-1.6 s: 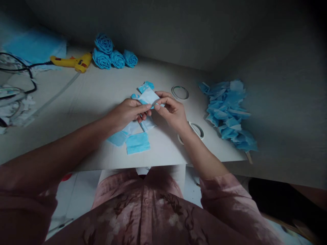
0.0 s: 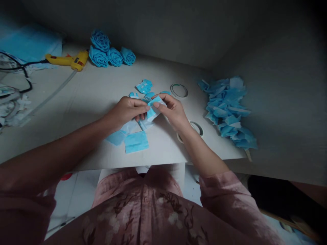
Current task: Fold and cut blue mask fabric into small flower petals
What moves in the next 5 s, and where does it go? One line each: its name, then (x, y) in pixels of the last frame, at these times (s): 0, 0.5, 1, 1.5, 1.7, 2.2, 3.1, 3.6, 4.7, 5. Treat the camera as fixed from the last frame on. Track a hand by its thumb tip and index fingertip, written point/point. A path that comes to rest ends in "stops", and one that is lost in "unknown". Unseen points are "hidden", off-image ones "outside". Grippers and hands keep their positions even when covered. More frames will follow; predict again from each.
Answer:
small blue and white mask fabric piece: (154, 108) (150, 111) (149, 110) (148, 109) (148, 109) (147, 108) (153, 104) (151, 102) (149, 100) (149, 99)
left hand: (151, 109)/(146, 116) (151, 105)/(145, 114) (147, 103)/(145, 109) (149, 102)/(145, 110) (149, 103)/(148, 108) (148, 101)/(146, 106) (153, 105)/(147, 111) (150, 103)/(145, 110) (151, 100)/(141, 108) (151, 102)/(143, 110)
right hand: (152, 103)/(152, 101) (152, 105)/(149, 103) (155, 103)/(147, 101) (151, 104)/(149, 98) (152, 104)/(149, 97) (151, 104)/(147, 97) (150, 106)/(151, 89) (152, 103)/(150, 90) (148, 109)/(149, 108) (150, 106)/(151, 105)

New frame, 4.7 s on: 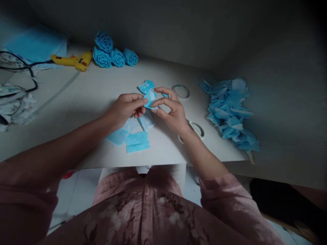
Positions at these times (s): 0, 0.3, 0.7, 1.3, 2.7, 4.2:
small blue and white mask fabric piece: (151, 100) (151, 99) (152, 100) (151, 103) (153, 108) (149, 105)
left hand: (153, 100)/(143, 108) (153, 102)/(145, 110) (152, 104)/(146, 112) (150, 109)/(146, 111) (155, 110)/(148, 112) (153, 106)/(147, 110)
right hand: (150, 109)/(151, 108) (152, 106)/(153, 105) (152, 106)/(152, 88) (156, 104)/(151, 93) (158, 106)/(148, 105) (154, 108)/(146, 104)

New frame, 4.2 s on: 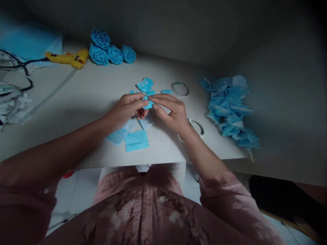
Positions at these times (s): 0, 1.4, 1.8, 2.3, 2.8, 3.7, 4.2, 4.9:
right hand: (153, 107)/(144, 102) (156, 101)/(152, 103) (159, 104)/(147, 101) (157, 104)/(147, 101) (156, 105)/(146, 101) (156, 105)/(145, 100) (156, 106)/(145, 102) (152, 100)/(155, 106)

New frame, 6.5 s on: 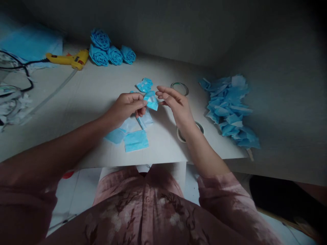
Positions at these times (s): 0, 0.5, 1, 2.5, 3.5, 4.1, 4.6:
small blue and white mask fabric piece: (151, 101) (155, 108) (150, 109) (150, 103) (154, 100) (155, 108) (154, 108)
left hand: (149, 103)/(143, 109) (152, 103)/(147, 111) (150, 106)/(147, 111) (153, 105)/(145, 111) (154, 101)/(151, 110) (151, 104)/(149, 109) (149, 105)/(147, 110)
right hand: (161, 92)/(157, 89) (154, 99)/(155, 104) (150, 104)/(150, 100) (155, 102)/(152, 104) (156, 99)/(155, 86) (154, 100)/(153, 87) (155, 98)/(153, 93)

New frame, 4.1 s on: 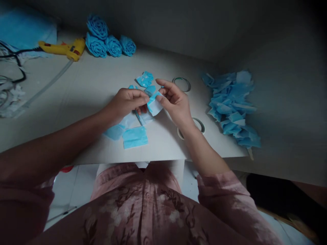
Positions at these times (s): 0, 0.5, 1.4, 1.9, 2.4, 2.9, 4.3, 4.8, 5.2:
small blue and white mask fabric piece: (155, 103) (154, 103) (151, 103) (151, 95) (151, 93) (152, 93) (153, 97) (157, 97) (156, 98)
left hand: (151, 99)/(149, 104) (149, 101)/(147, 105) (153, 93)/(148, 103) (147, 92)/(145, 96) (150, 93)/(147, 98) (152, 94)/(148, 100) (149, 98)/(146, 107) (152, 97)/(148, 108) (150, 101)/(147, 109)
right hand: (154, 95)/(153, 81) (156, 93)/(154, 87) (152, 99)/(151, 99) (160, 97)/(153, 87) (151, 101)/(151, 99) (156, 98)/(155, 96) (154, 95)/(152, 83) stops

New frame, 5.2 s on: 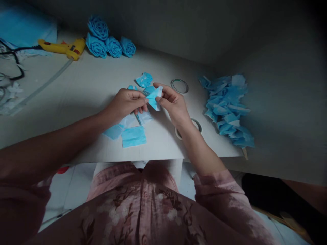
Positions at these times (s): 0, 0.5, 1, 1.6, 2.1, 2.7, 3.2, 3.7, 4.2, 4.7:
small blue and white mask fabric piece: (155, 99) (153, 98) (152, 98) (149, 91) (150, 92) (152, 95) (149, 97) (150, 104) (149, 100) (150, 106)
left hand: (149, 101)/(146, 108) (149, 98)/(146, 104) (152, 98)/(147, 105) (148, 94)/(141, 100) (149, 96)/(143, 104) (150, 100)/(144, 107) (149, 103)/(143, 105) (152, 109)/(145, 108) (149, 105)/(144, 106) (149, 109)/(145, 109)
right hand: (153, 96)/(151, 85) (155, 94)/(152, 85) (152, 98)/(150, 86) (150, 102)/(147, 97) (150, 98)/(152, 97) (150, 98)/(152, 79) (154, 96)/(150, 82) (150, 98)/(151, 99) (155, 100)/(148, 97) (152, 102)/(150, 84)

